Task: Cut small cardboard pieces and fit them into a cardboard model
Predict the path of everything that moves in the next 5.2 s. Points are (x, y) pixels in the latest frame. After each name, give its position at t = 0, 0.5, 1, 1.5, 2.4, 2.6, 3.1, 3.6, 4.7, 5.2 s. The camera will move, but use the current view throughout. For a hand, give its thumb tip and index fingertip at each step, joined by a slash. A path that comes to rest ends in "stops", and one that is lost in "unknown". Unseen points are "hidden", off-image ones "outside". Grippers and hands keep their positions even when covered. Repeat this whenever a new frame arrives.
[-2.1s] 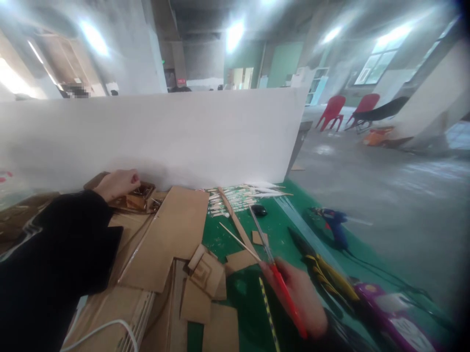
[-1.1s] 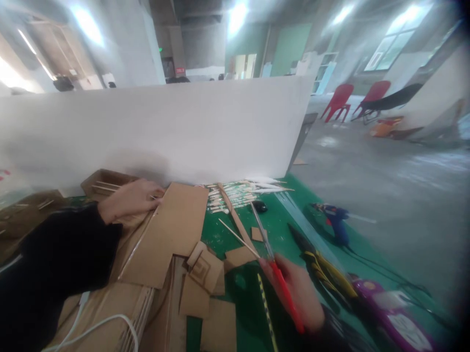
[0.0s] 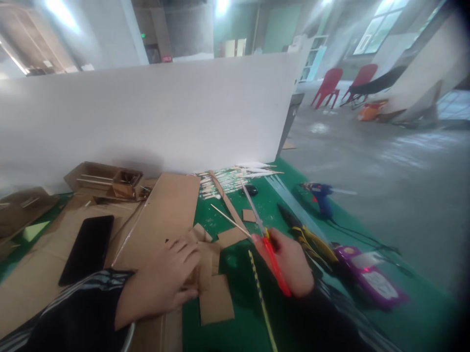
red and yellow handled scissors: (269, 246) (266, 250) (282, 266) (300, 287) (306, 287) stops
layered stepped cardboard piece: (195, 266) (209, 291) (223, 284) (228, 280) (236, 281) (236, 282) (237, 285) (237, 285) (235, 284) (238, 278)
flat cardboard square: (216, 299) (216, 299) (230, 283) (233, 278) (238, 276) (239, 277) (238, 280) (238, 279) (238, 272) (240, 268)
small cardboard square: (189, 276) (187, 264) stops
left hand: (198, 299)/(203, 269) (220, 331)/(220, 295) (223, 312)/(211, 280) (230, 300)/(219, 281) (226, 278)/(229, 270) (227, 282)/(228, 274) (230, 288)/(233, 284) (226, 287)/(228, 281) (230, 297)/(232, 267) (230, 289)/(230, 269)
right hand: (255, 235)/(266, 249) (253, 239)/(261, 249) (274, 266)/(285, 268) (297, 305)/(294, 284) (242, 283)/(236, 283) (241, 284)/(237, 285) (242, 287)/(238, 287) (244, 287)/(236, 285) (242, 281)/(234, 272) (244, 275)/(243, 278)

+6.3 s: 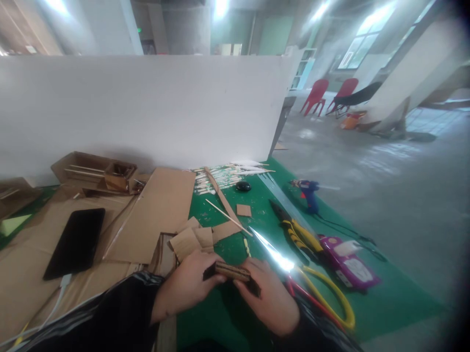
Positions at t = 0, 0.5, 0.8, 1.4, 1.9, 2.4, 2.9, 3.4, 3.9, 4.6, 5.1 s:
yellow and black pencil: (248, 249) (248, 249) (248, 249) (248, 249) (248, 249) (248, 249) (248, 249) (248, 249) (258, 283) (265, 256) (259, 261)
layered stepped cardboard piece: (232, 274) (231, 282) (230, 282) (229, 286) (218, 295) (216, 289) (216, 292) (216, 296) (218, 295) (220, 289) (220, 289)
flat cardboard square: (234, 268) (233, 278) (232, 277) (232, 281) (219, 305) stops
left hand: (226, 277)/(225, 271) (222, 283)/(227, 278) (223, 283)/(228, 278) (220, 292)/(218, 285) (208, 304)/(200, 285) (207, 300)/(209, 280) (205, 292)/(208, 288) (207, 293)/(212, 291) (222, 327)/(218, 301) (222, 321)/(225, 293) (223, 325)/(228, 299)
right hand: (238, 276)/(236, 280) (239, 284)/(230, 280) (238, 283)/(230, 279) (238, 293)/(233, 269) (227, 295)/(226, 290) (225, 289)/(227, 292) (222, 275)/(225, 284) (243, 249)/(244, 245) (253, 243)/(243, 236) (223, 246)/(229, 269) (216, 252)/(231, 276)

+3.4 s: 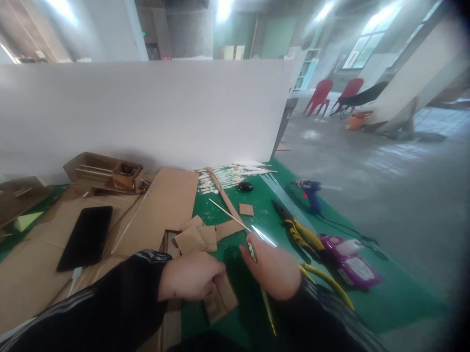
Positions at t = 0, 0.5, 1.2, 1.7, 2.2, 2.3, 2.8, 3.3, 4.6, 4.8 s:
yellow and black pencil: (261, 286) (261, 279) (266, 252) (260, 257) (263, 259) (265, 262) (263, 302) (252, 305) (265, 315) (265, 314)
layered stepped cardboard piece: (219, 290) (221, 289) (223, 284) (223, 284) (224, 286) (223, 285) (227, 278) stops
flat cardboard square: (220, 301) (220, 301) (220, 301) (220, 301) (220, 301) (220, 301) (230, 286) (225, 267) (228, 269) (228, 270)
left hand: (211, 287)/(215, 286) (225, 319)/(221, 295) (225, 315)/(228, 288) (226, 318)/(230, 294) (202, 305)/(225, 296) (204, 302)/(225, 295) (214, 295)/(229, 279) (220, 276)/(223, 272) stops
right hand: (245, 247)/(246, 243) (256, 240)/(246, 234) (226, 243)/(232, 265) (219, 249)/(233, 272) (221, 248)/(229, 270) (223, 246)/(225, 265) (236, 276)/(233, 257) (236, 276)/(226, 262) (238, 275)/(235, 276) (238, 274)/(235, 276)

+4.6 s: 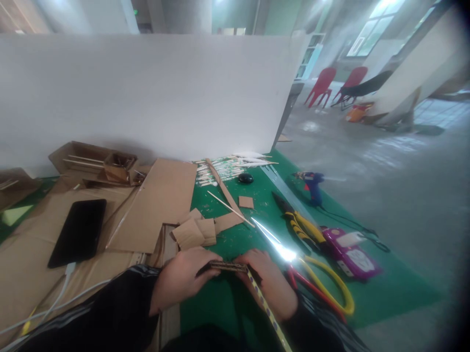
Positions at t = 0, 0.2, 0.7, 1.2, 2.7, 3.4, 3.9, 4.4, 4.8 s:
yellow and black pencil: (266, 308) (265, 308) (265, 307) (264, 308) (278, 291) (281, 286) (277, 274) (268, 287) (263, 284)
layered stepped cardboard piece: (227, 268) (227, 268) (227, 269) (226, 271) (220, 268) (219, 271) (215, 272) (214, 268) (213, 265)
flat cardboard square: (228, 263) (228, 264) (228, 265) (228, 266) (223, 259) (223, 268) (222, 280) stops
left hand: (218, 270)/(223, 265) (218, 270)/(223, 265) (218, 273)/(222, 267) (219, 274)/(222, 268) (214, 268)/(211, 268) (215, 272)/(218, 264) (215, 281)/(216, 273) (213, 278)/(209, 272) (210, 274)/(213, 254)
right hand: (238, 268)/(234, 270) (238, 267)/(234, 270) (238, 267)/(235, 271) (239, 268)/(235, 271) (226, 267)/(229, 268) (229, 256)/(233, 256) (223, 261)/(224, 251) (226, 267)/(220, 253) (224, 263)/(222, 250)

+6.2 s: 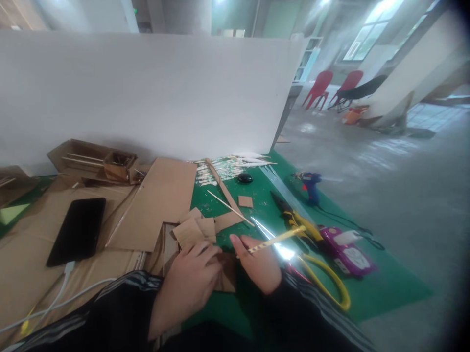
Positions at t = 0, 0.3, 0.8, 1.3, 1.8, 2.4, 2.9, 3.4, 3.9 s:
yellow and black pencil: (272, 242) (268, 242) (266, 239) (261, 240) (263, 244) (262, 258) (260, 258) (259, 265) (261, 262)
right hand: (233, 234)/(242, 257) (231, 236)/(241, 257) (231, 235)/(239, 256) (229, 238)/(237, 258) (228, 244)/(238, 265) (227, 255)/(230, 273) (226, 257)/(224, 271) (225, 263)/(227, 281) (225, 259)/(225, 274)

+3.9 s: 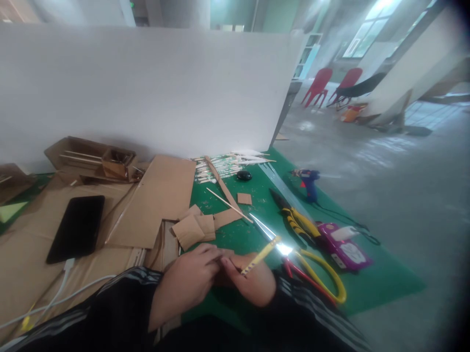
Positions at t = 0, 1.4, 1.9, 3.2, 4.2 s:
yellow and black pencil: (259, 257) (269, 240) (265, 236) (256, 254) (262, 275)
layered stepped cardboard piece: (222, 263) (223, 262) (223, 262) (222, 263) (194, 233)
left hand: (214, 271)/(231, 268) (217, 269)/(229, 265) (217, 270)/(227, 266) (214, 272)/(232, 269) (221, 295)/(221, 248)
right hand: (224, 254)/(224, 269) (230, 234)/(236, 253) (230, 232)/(236, 252) (222, 261)/(232, 281) (282, 249)/(283, 249)

